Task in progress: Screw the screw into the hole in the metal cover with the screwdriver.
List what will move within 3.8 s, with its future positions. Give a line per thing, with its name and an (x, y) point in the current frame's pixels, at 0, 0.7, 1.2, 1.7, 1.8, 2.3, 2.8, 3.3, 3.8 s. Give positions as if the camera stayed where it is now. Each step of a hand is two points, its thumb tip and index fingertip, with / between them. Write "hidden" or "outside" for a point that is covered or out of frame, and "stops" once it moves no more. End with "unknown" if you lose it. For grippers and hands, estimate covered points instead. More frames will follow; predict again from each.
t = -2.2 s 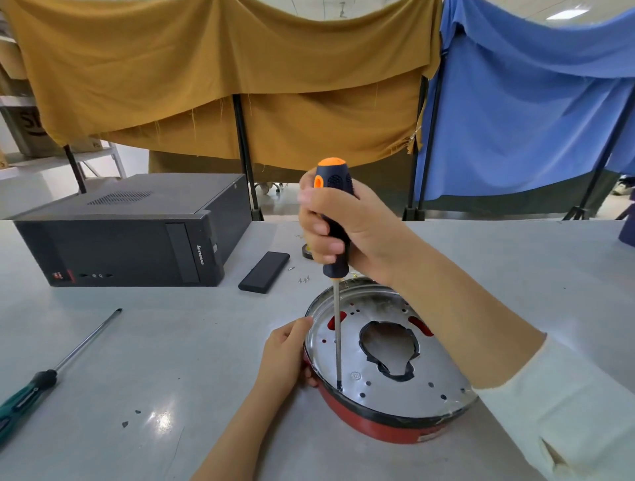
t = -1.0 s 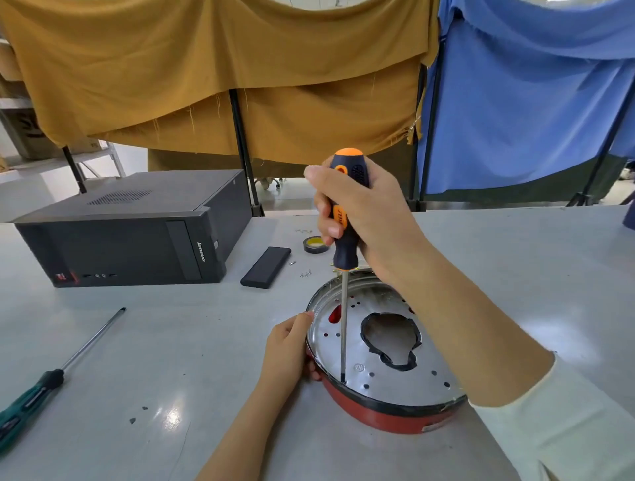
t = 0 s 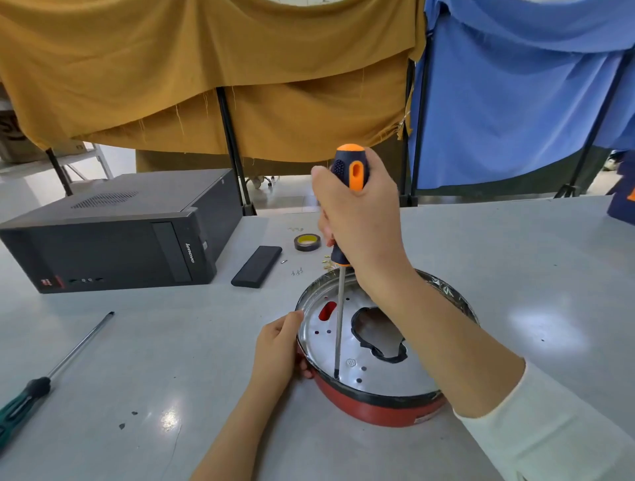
navy and orange screwdriver: (341, 254) (322, 249) (324, 250) (333, 251) (322, 254) (322, 258) (326, 253) (327, 254) (334, 254)
right hand: (317, 179)/(334, 183) (285, 172)/(297, 183) (284, 170)/(293, 183) (293, 173)/(307, 176) (279, 186)/(289, 190) (283, 178)/(290, 196) (283, 178)/(295, 185) (285, 177)/(297, 190) (299, 174)/(314, 191)

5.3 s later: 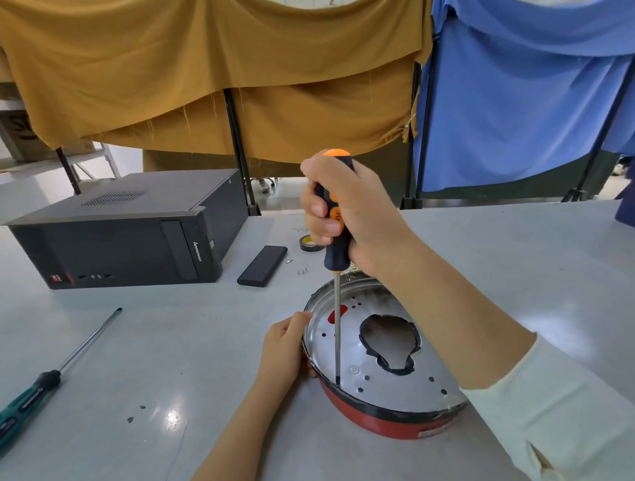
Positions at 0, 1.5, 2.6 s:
navy and orange screwdriver: (337, 254) (329, 259) (317, 252)
round metal cover with red base: (389, 353) (395, 370) (397, 361)
left hand: (309, 320)/(302, 341) (314, 337)/(309, 348) (316, 335)/(305, 345)
right hand: (302, 177)/(323, 189) (298, 171)/(315, 185) (271, 204)/(300, 220)

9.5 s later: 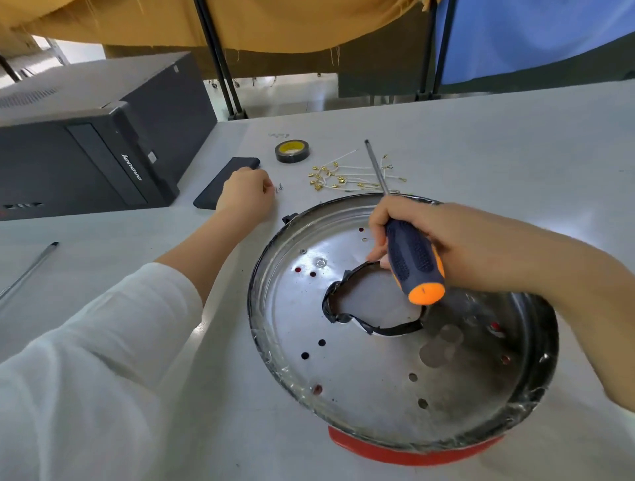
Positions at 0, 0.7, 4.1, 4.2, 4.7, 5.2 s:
navy and orange screwdriver: (402, 234) (360, 264) (360, 245) (360, 245) (353, 254) (320, 113)
round metal cover with red base: (401, 325) (398, 314) (403, 314) (402, 315) (397, 314) (389, 305)
small silver screw: hidden (306, 218) (316, 388) (316, 388) (316, 388) hidden
left hand: (265, 182)/(266, 186) (307, 211)/(307, 215) (284, 247)/(304, 209) (284, 244)/(302, 209) (268, 288)/(274, 240) (271, 253)/(267, 205)
right hand: (387, 246)/(361, 249) (363, 276)/(329, 233) (311, 363)/(304, 349) (323, 336)/(310, 317) (352, 259)/(313, 240) (289, 143)/(261, 102)

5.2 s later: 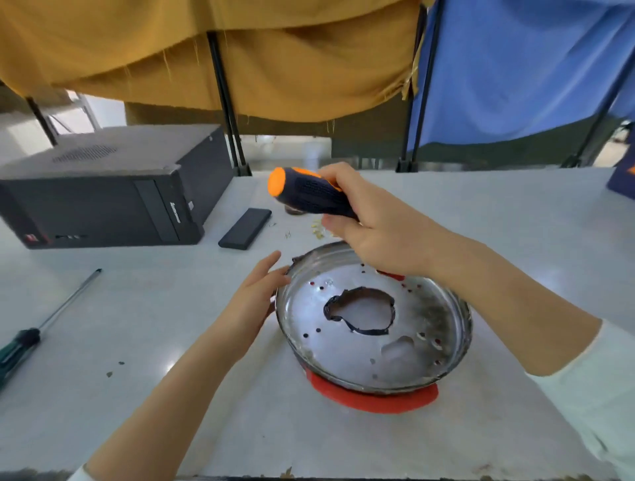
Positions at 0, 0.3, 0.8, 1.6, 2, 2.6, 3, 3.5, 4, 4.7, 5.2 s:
navy and orange screwdriver: (339, 203) (321, 182) (345, 211) (325, 230) (331, 231) (345, 230) (338, 225) (331, 224) (325, 224) (315, 219) (311, 220)
left hand: (292, 282)/(289, 248) (304, 334)/(283, 263) (298, 343)/(275, 280) (296, 346)/(270, 291) (295, 347)/(269, 291) (296, 338)/(270, 287) (302, 330)/(312, 326) (303, 342)/(290, 339) (305, 346)/(295, 332) (310, 347)/(293, 334) (307, 345)/(295, 329)
right hand: (321, 215)/(310, 196) (262, 172)/(274, 158) (307, 147)/(330, 174) (282, 165)/(306, 190) (295, 163)/(318, 188) (321, 158)/(338, 180) (310, 154)/(331, 170) (298, 154)/(322, 171) (289, 152)/(315, 169) (275, 157)/(302, 164) (282, 162)/(304, 154)

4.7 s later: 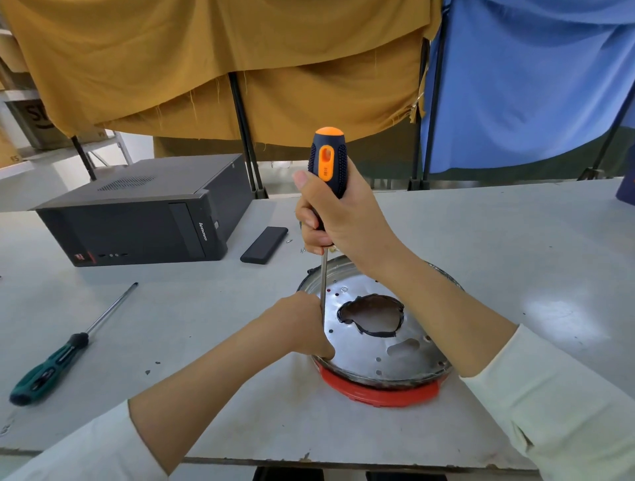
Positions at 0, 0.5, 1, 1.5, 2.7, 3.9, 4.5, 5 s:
navy and orange screwdriver: (324, 226) (322, 228) (328, 222) (319, 223) (320, 225) (308, 229) (301, 228) (294, 231)
left hand: (324, 346)/(309, 333) (321, 344)/(311, 330) (320, 343)/(311, 328) (322, 344)/(310, 328) (321, 344)/(311, 331) (308, 318)/(302, 261) (312, 314)/(310, 280) (312, 306)/(312, 277)
right hand: (291, 177)/(313, 182) (298, 181)/(315, 174) (306, 175)/(313, 164) (292, 179)/(306, 174) (302, 177)/(307, 171) (275, 194)/(288, 175) (289, 179)/(276, 165) (273, 189)/(261, 171)

